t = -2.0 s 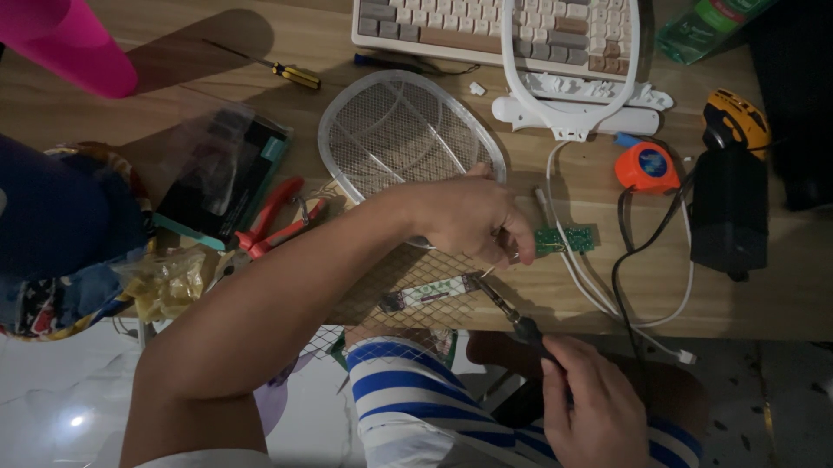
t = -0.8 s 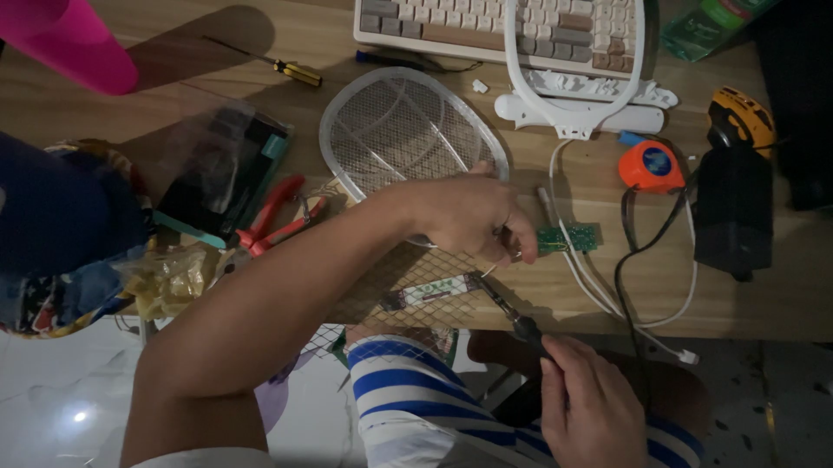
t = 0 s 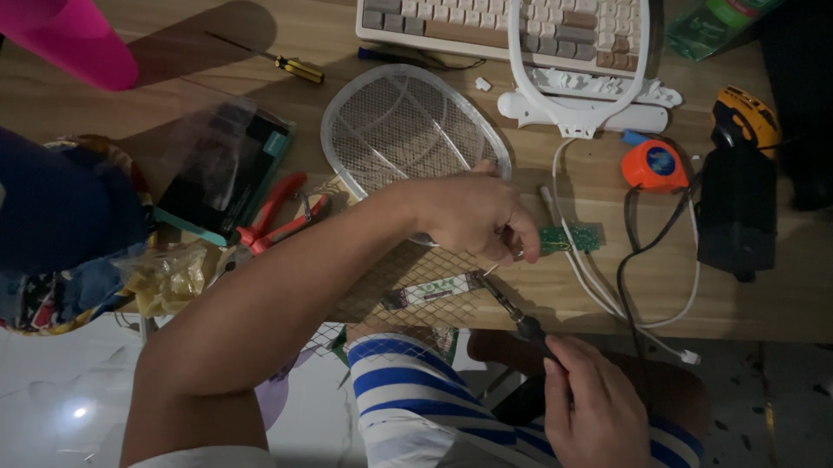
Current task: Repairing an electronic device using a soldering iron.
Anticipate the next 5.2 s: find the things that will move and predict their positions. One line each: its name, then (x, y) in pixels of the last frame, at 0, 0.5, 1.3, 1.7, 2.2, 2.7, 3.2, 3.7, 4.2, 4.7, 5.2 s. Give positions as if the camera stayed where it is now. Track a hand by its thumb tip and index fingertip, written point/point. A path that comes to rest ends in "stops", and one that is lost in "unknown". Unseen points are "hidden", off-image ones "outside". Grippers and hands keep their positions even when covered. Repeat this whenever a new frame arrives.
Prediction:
right hand: (551, 363)/(555, 341) (551, 366)/(555, 344) (550, 364)/(555, 347) (552, 365)/(556, 348) (551, 365)/(555, 344) (551, 365)/(553, 344) (554, 364)/(557, 345) (554, 366)/(558, 344) (560, 374)/(566, 351) stops

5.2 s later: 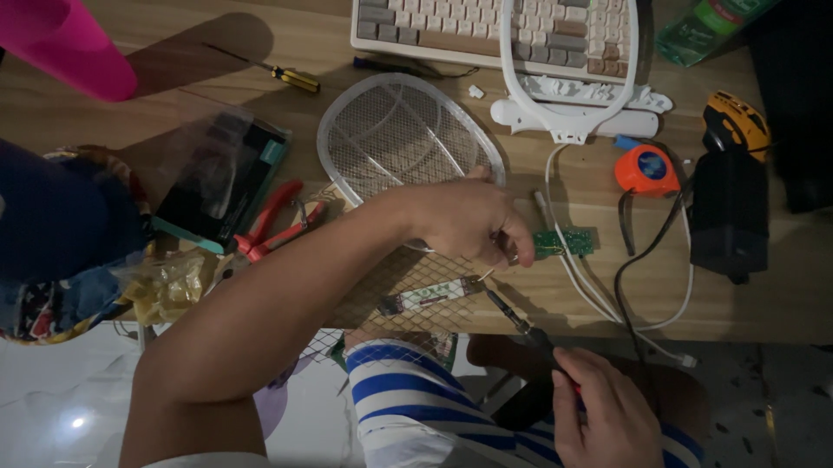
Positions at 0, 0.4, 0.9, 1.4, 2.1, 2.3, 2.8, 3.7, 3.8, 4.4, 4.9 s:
soldering iron: (540, 342) (540, 342) (543, 345) (549, 343) (593, 341) (699, 354) outside outside outside hidden hidden
thin cream lead wire: (488, 273) (489, 274) (491, 276) (507, 286) stops
left hand: (501, 274)/(522, 268) (501, 276)/(524, 268) (504, 278)/(522, 268) (530, 265)/(547, 253) (542, 143)/(568, 123) (558, 176)/(582, 113) outside (804, 401)/(811, 373) (826, 404)/(832, 379) outside outside
right hand: (560, 379)/(563, 357) (561, 378)/(563, 355) (562, 382)/(567, 356) (569, 379)/(573, 355) (593, 352)/(594, 324) (638, 335)/(639, 312) outside outside outside outside unknown

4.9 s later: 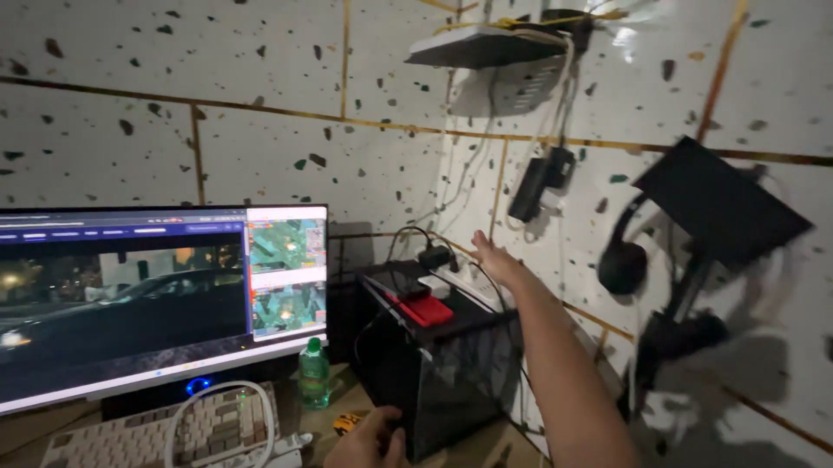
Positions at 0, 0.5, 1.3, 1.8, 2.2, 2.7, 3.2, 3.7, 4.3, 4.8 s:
left hand: (401, 434)/(396, 408) (398, 433)/(392, 416) outside outside outside outside outside outside outside outside
right hand: (477, 235)/(473, 251) (462, 241)/(466, 246) (245, 467)/(227, 441) outside outside outside outside outside outside outside

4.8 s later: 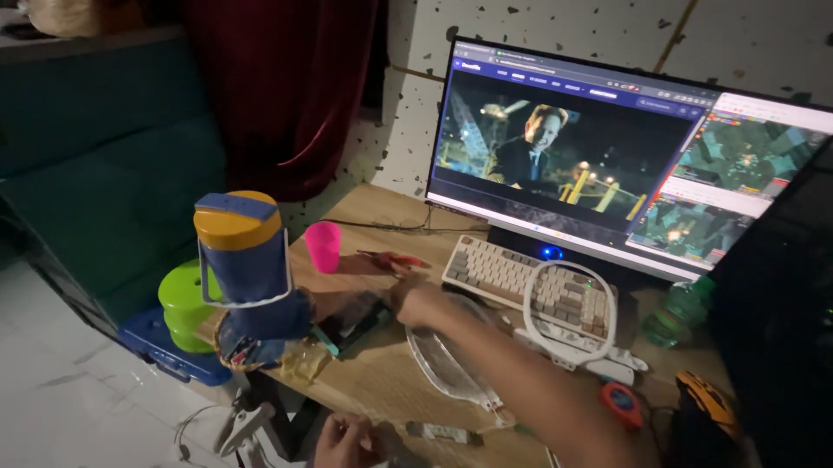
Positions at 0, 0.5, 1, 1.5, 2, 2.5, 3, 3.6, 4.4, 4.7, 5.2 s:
loose metal mesh sheet: (406, 413) (406, 413) (406, 413) (406, 413) (406, 413) (406, 413) (408, 423) (431, 373) (464, 349) stops
left hand: (364, 416)/(358, 424) (358, 412)/(359, 418) (363, 420)/(362, 423) (359, 425)/(359, 428) (356, 433)/(357, 438) (350, 454)/(342, 436) (348, 456)/(343, 424) (381, 357)/(384, 347) (440, 328)/(434, 321) stops
right hand: (386, 300)/(393, 299) (397, 347)/(405, 328) (412, 357)/(418, 330) (441, 379)/(461, 331) (435, 397)/(449, 345) (437, 394)/(449, 344) (448, 363)/(454, 346) (473, 358)/(463, 346) (517, 336)/(515, 331) (520, 336)/(518, 333) (512, 351)/(507, 342)

